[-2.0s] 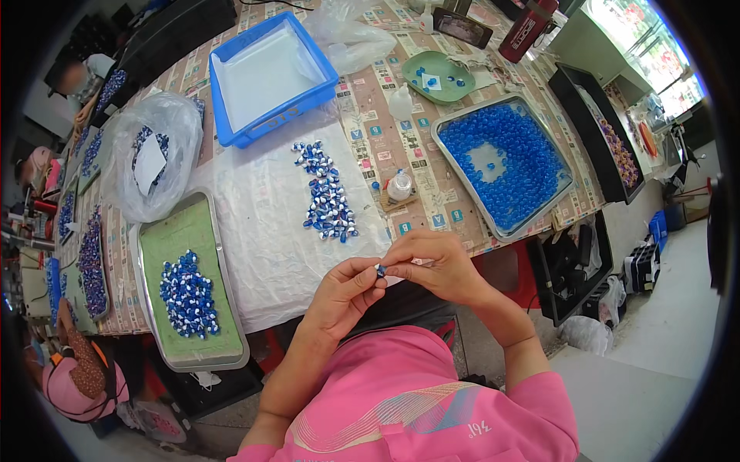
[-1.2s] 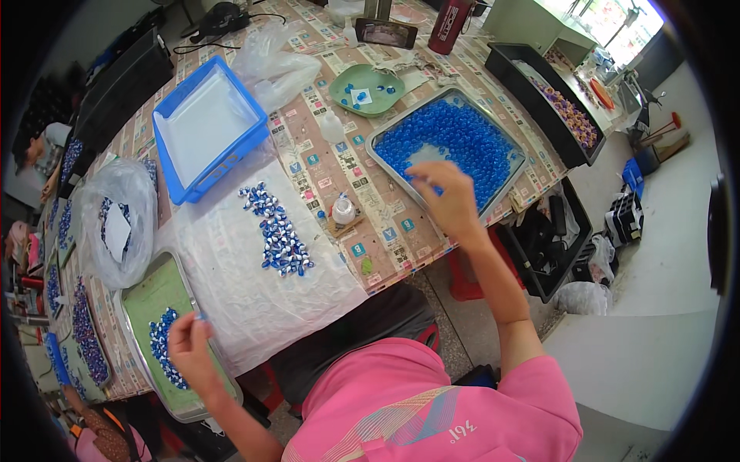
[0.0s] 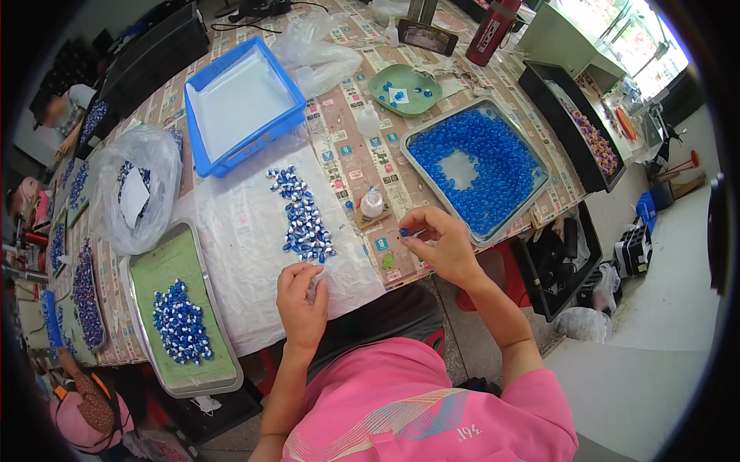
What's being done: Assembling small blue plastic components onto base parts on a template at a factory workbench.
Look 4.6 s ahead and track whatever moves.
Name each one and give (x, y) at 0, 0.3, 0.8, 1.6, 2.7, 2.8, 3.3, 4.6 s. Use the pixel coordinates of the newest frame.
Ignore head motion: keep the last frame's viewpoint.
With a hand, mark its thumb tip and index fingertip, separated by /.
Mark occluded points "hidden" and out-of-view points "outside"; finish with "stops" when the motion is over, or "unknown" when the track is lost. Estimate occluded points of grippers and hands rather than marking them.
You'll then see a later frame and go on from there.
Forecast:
translucent blue plastic cap: (404, 232) (405, 237) (381, 254) (387, 247) (343, 259) (342, 265) (346, 281) hidden
left hand: (321, 284)/(320, 270) (327, 279)/(327, 267) (313, 276)/(311, 263) (328, 261)/(328, 255) (321, 281)/(326, 265) (323, 281)/(327, 265) (334, 286)/(339, 272) (212, 308)/(203, 296)
right hand: (407, 242)/(405, 223) (407, 249)/(402, 233) (388, 261)/(385, 250) (393, 255)/(390, 243) (357, 255)/(354, 248) (356, 266)/(352, 258) (356, 285)/(352, 280) (477, 167)/(476, 155)

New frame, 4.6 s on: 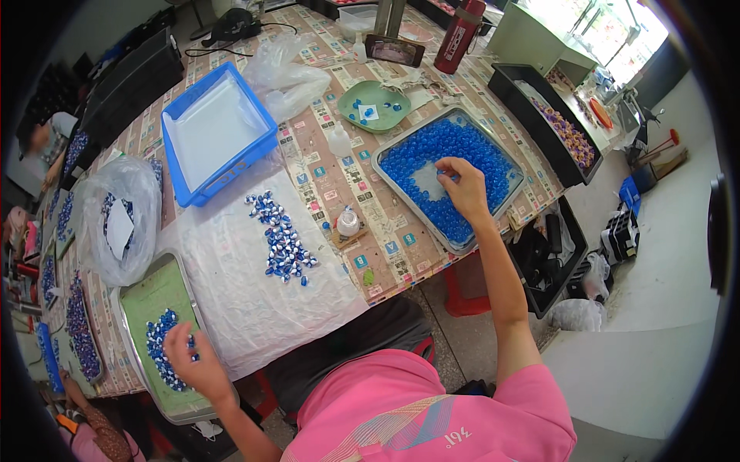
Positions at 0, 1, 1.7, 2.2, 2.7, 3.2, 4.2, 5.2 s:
blue and white base part: hidden hidden hidden hidden hidden hidden (328, 295) (323, 313)
left hand: (199, 336)/(189, 325) (329, 315)/(334, 307) (385, 309)/(389, 303) (410, 302)/(404, 293) (436, 299)/(428, 291) (416, 288)/(414, 281) (328, 303)/(327, 293) (318, 315)/(318, 304)
right hand: (442, 178)/(439, 166) (397, 314)/(403, 304) (440, 329)/(439, 323) (483, 319)/(479, 317) (483, 335)/(481, 333) (516, 303)/(515, 299) (476, 213)/(474, 206) (398, 268)/(393, 256)

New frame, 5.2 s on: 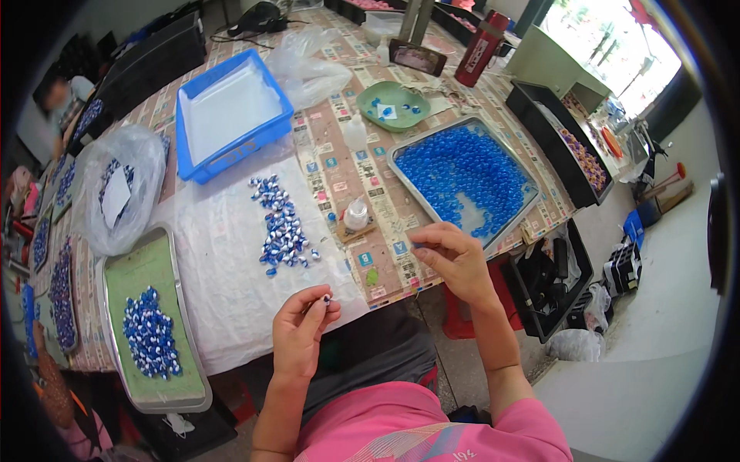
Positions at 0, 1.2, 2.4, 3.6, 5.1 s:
blue and white base part: (327, 299) (320, 303) (298, 314) (327, 325) hidden
translucent blue plastic cap: (416, 246) (359, 276) (321, 223) (330, 322) hidden
left hand: (321, 301)/(323, 288) (315, 307)/(318, 295) (291, 320)/(295, 306) (320, 326)/(325, 317) (320, 264)/(320, 252)
right hand: (421, 253)/(417, 238) (362, 286)/(356, 270) (328, 228)/(321, 216) (341, 329)/(333, 322) (396, 280)/(391, 263)

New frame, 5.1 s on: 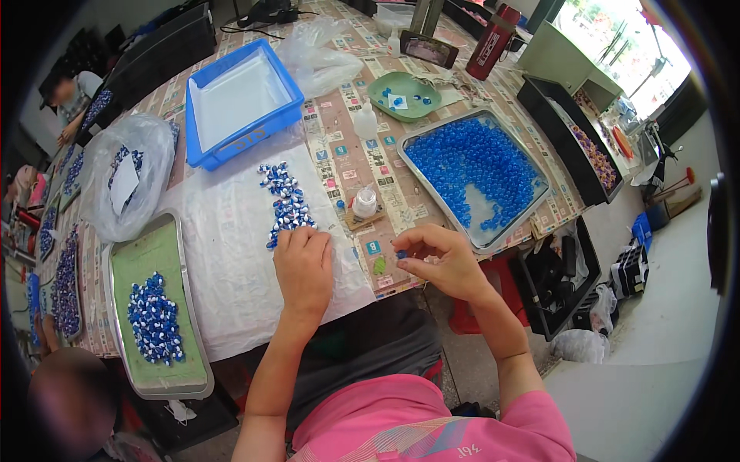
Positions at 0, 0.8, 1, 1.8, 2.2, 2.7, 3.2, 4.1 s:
translucent blue plastic cap: (401, 254) (368, 261) (371, 259) (336, 205) (328, 286) (345, 298) (324, 312) hidden
blue and white base part: hidden (337, 292) (334, 289) (315, 295) (326, 289) (341, 300) (322, 314) hidden
left hand: (326, 248)/(326, 235) (335, 299)/(334, 281) (328, 297)/(331, 280) (304, 299)/(311, 284) (314, 295)/(322, 281) (333, 300)/(340, 289) (308, 312)/(309, 308) (270, 294)/(266, 280)
right hand: (403, 265)/(398, 248) (372, 271)/(365, 256) (375, 263)/(369, 250) (344, 211)/(340, 201) (341, 289)/(333, 278) (356, 301)/(350, 297) (373, 298)/(363, 285) (469, 191)/(465, 182)

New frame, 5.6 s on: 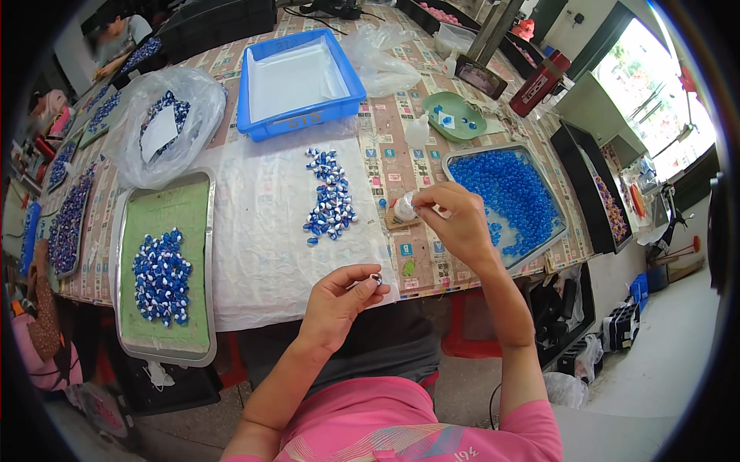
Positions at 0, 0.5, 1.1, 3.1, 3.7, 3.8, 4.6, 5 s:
blue and white base part: (376, 278) (389, 287) (364, 294) hidden hidden hidden hidden hidden
translucent blue plastic cap: (412, 204) (404, 283) (394, 284) hidden hidden hidden hidden hidden
translucent blue plastic cap: hidden hidden hidden (435, 258) (434, 210) (428, 205) (399, 260) (394, 280)
blue and white base part: hidden hidden hidden (395, 277) (381, 284) (378, 282) (376, 282) (390, 280)
left hand: (371, 283)/(376, 269) (391, 285)/(397, 273) (378, 284)/(381, 278) (391, 279)/(389, 264) (383, 293)/(383, 272) (379, 293)/(380, 272) (373, 290)/(375, 270) (389, 293)/(389, 271)
right hand: (420, 211)/(418, 203) (416, 285)/(414, 278) (432, 286)/(429, 271) (437, 266)/(435, 248) (438, 218)/(438, 207) (433, 211)/(432, 200) (408, 265)/(405, 251) (401, 287)/(400, 274)

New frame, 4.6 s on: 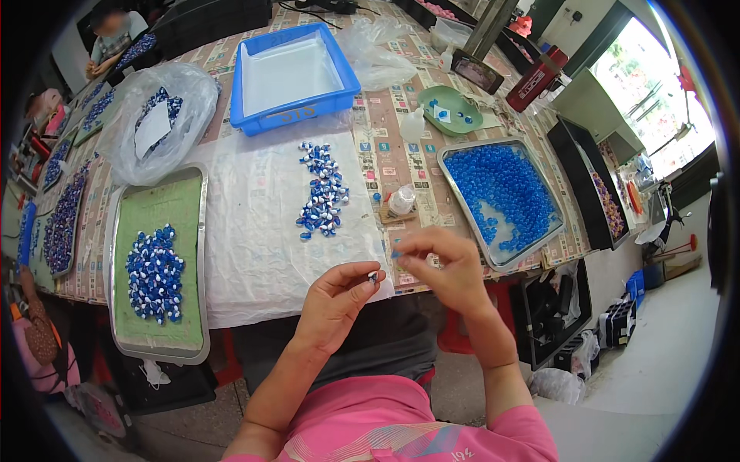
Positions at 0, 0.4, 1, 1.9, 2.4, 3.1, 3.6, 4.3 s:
translucent blue plastic cap: (395, 254) (391, 275) (393, 283) (381, 285) hidden hidden hidden hidden
blue and white base part: (372, 277) (387, 275) (389, 284) (376, 285) hidden hidden hidden hidden
translucent blue plastic cap: hidden hidden hidden hidden hidden (462, 248) (454, 239) (432, 198)
left hand: (369, 285)/(371, 265) (386, 289)/(386, 265) (388, 296)/(389, 273) (364, 286)/(366, 276) (160, 279)/(155, 267) (354, 216)/(359, 206) (370, 206)/(369, 203) (386, 274)/(390, 259)
right hand: (406, 260)/(402, 245) (398, 283)/(397, 269) (403, 292)/(401, 283) (447, 285)/(446, 270) (519, 229)/(519, 218) (464, 259)/(463, 247) (456, 249)/(456, 236) (435, 204)/(434, 192)

